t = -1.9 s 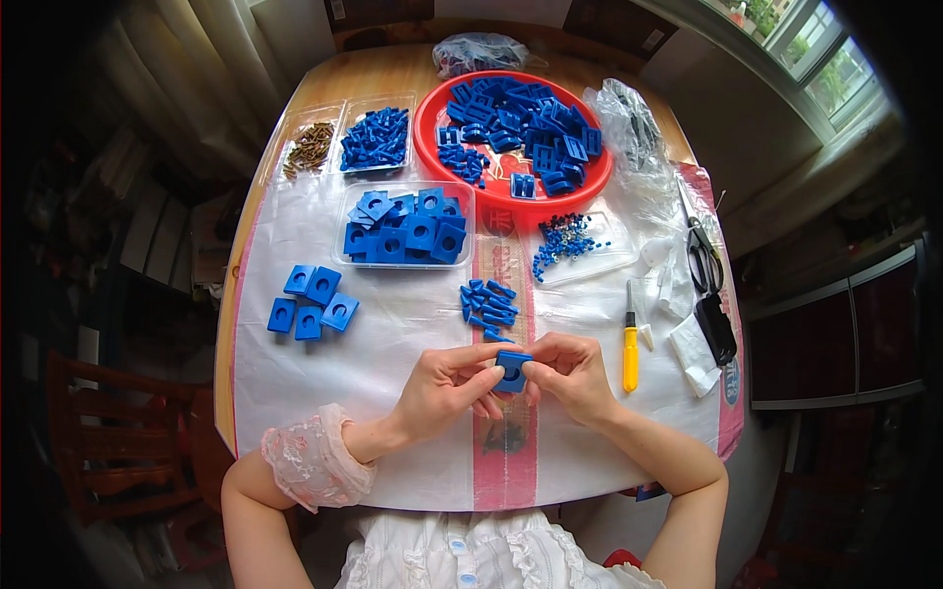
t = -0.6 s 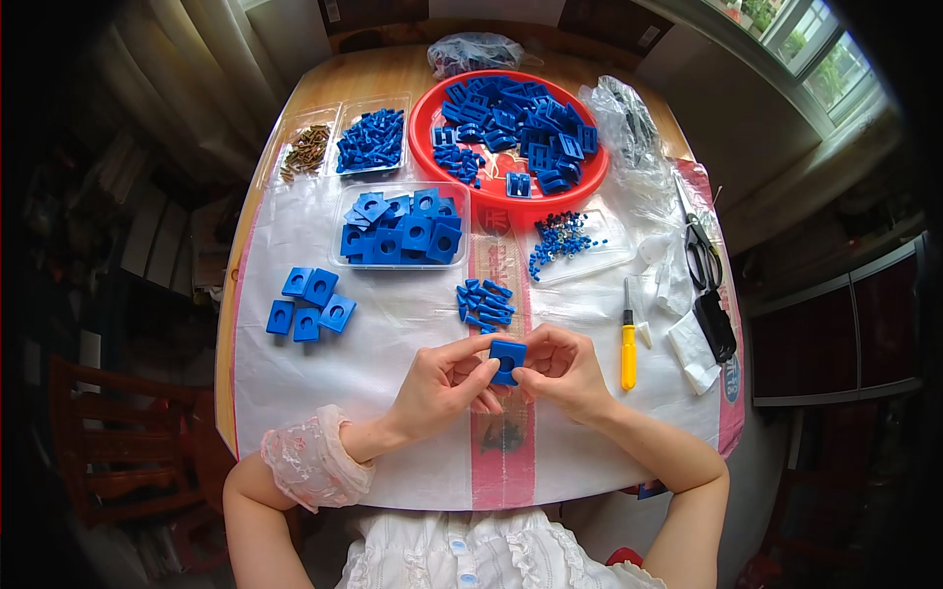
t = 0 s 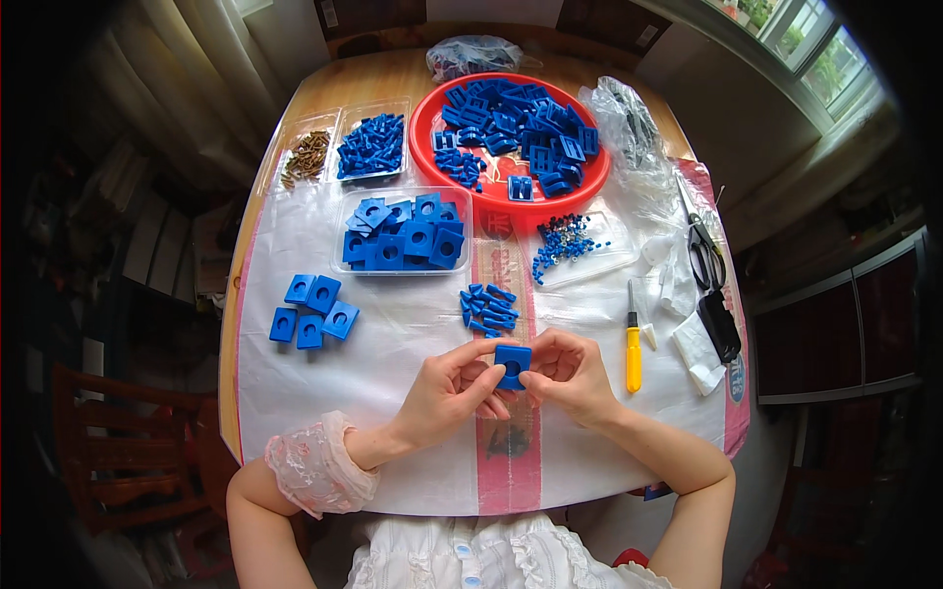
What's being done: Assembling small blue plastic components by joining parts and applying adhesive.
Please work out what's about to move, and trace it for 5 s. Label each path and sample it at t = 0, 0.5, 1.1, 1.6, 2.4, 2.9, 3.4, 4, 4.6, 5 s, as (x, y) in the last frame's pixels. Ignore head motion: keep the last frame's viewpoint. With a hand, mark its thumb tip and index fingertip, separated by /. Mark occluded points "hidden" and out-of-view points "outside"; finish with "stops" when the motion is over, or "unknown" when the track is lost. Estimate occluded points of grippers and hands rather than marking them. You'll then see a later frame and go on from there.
assembled blue square block with hole: (511, 367) (514, 367) (514, 369) (513, 370) (514, 369) (514, 368) (513, 369) (515, 368) (506, 378) (380, 349)
left hand: (501, 372)/(513, 343) (503, 373)/(514, 346) (500, 373)/(516, 348) (500, 372)/(518, 349) (500, 372)/(515, 345) (499, 373)/(513, 343) (498, 372)/(515, 343) (504, 374)/(510, 338) (501, 404)/(508, 356) (384, 374)/(376, 326)

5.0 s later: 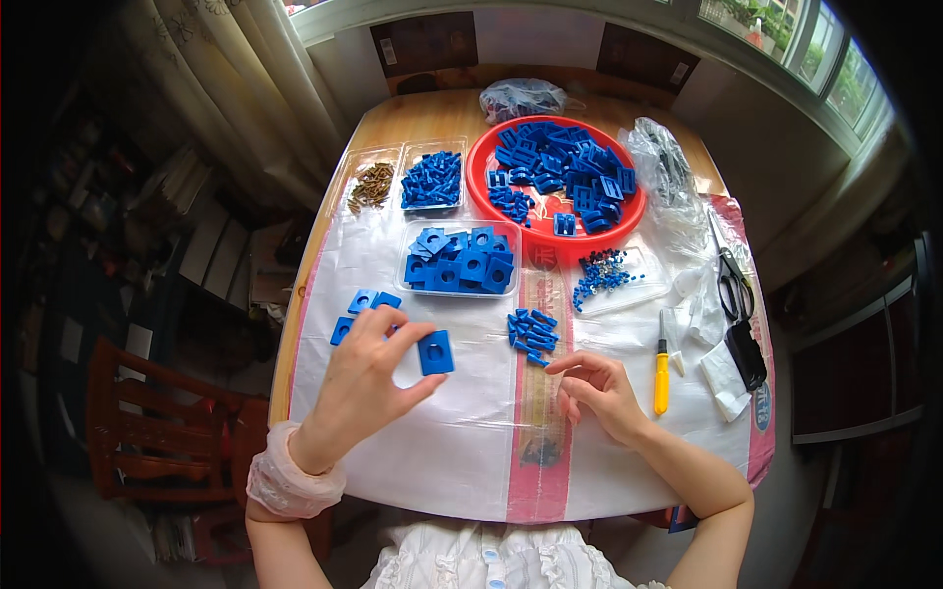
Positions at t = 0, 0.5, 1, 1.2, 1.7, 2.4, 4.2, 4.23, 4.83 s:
assembled blue square block with hole: (435, 353) (423, 338) (424, 328) stops
blue ribbed base piece: (564, 224) (564, 224) (564, 224) (564, 224) (564, 224) (564, 224) (533, 291) (527, 302) (480, 371)
left hand: (435, 378)/(432, 335) (421, 360)/(425, 323) (421, 347)/(424, 313) (422, 350)/(424, 311) (471, 280)/(461, 270) (497, 268)/(486, 264) (525, 293)/(545, 280) (519, 305)/(540, 289) (482, 381)/(482, 360)
right hand: (566, 383)/(551, 374) (564, 382)/(549, 377) (563, 385)/(549, 382) (563, 385)/(549, 382) (561, 385)/(547, 383) (566, 384)/(551, 378) (543, 397)/(540, 399) (545, 396)/(543, 398) (557, 383)/(551, 386)

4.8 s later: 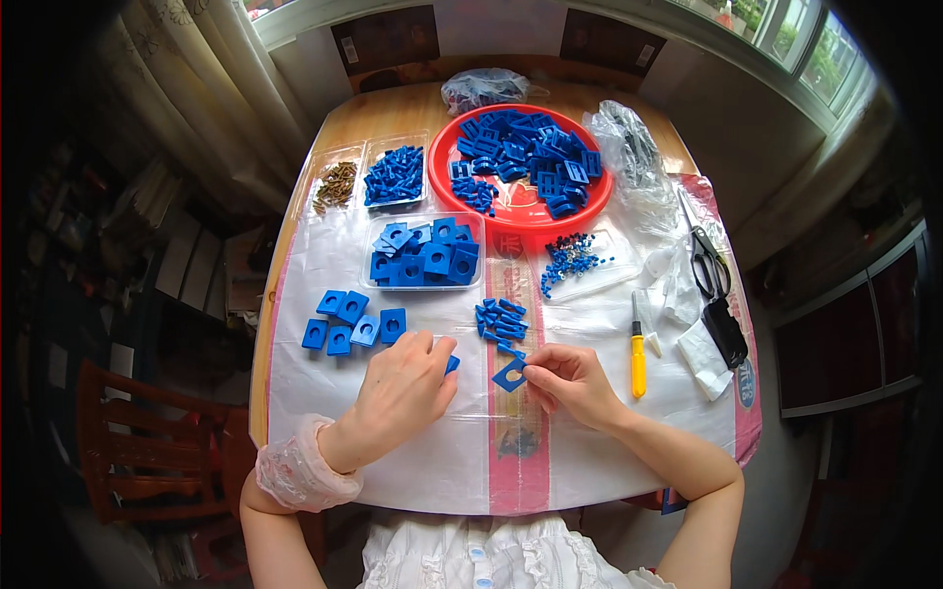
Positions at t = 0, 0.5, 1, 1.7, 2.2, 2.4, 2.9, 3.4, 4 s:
flat blue plate with round hole: (511, 375) (524, 375) (527, 372) (537, 412) (516, 369) (511, 367) (511, 360) (501, 345) (503, 346)
small white glue bottle: (648, 302) (648, 302) (648, 302) (648, 302) (648, 302) (648, 302) (677, 273) (631, 296) (631, 302)
left hand: (452, 374)/(450, 353) (506, 367)/(529, 360) (503, 353)/(531, 351) (518, 394)/(546, 404) (491, 349)/(531, 361) (489, 347)/(526, 356) (495, 353)/(526, 349) (477, 342)/(516, 337) (481, 342)/(521, 338)
right hand: (529, 371)/(522, 375) (539, 397)/(539, 389) (556, 379)/(549, 369) (551, 403)/(536, 383) (740, 275)/(755, 267) (729, 253)/(737, 246) (656, 266)/(672, 258) (627, 302)/(637, 296) (644, 303)/(636, 303)

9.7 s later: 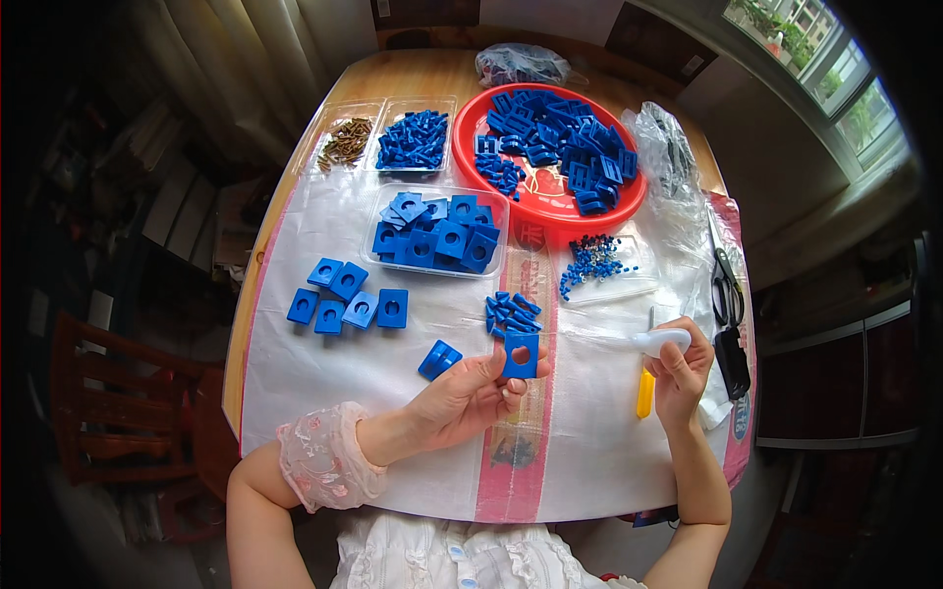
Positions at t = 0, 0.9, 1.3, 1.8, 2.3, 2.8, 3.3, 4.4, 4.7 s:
flat blue plate with round hole: (520, 355) (521, 355) (521, 355) (518, 352) (512, 349) (512, 348) (512, 350) (511, 347) (506, 342)
left hand: (498, 346)/(538, 350) (499, 347)/(538, 350) (498, 346)/(539, 350) (494, 344)/(536, 347) (488, 342)/(531, 345) (487, 340)/(532, 342) (486, 342)/(526, 343) stops

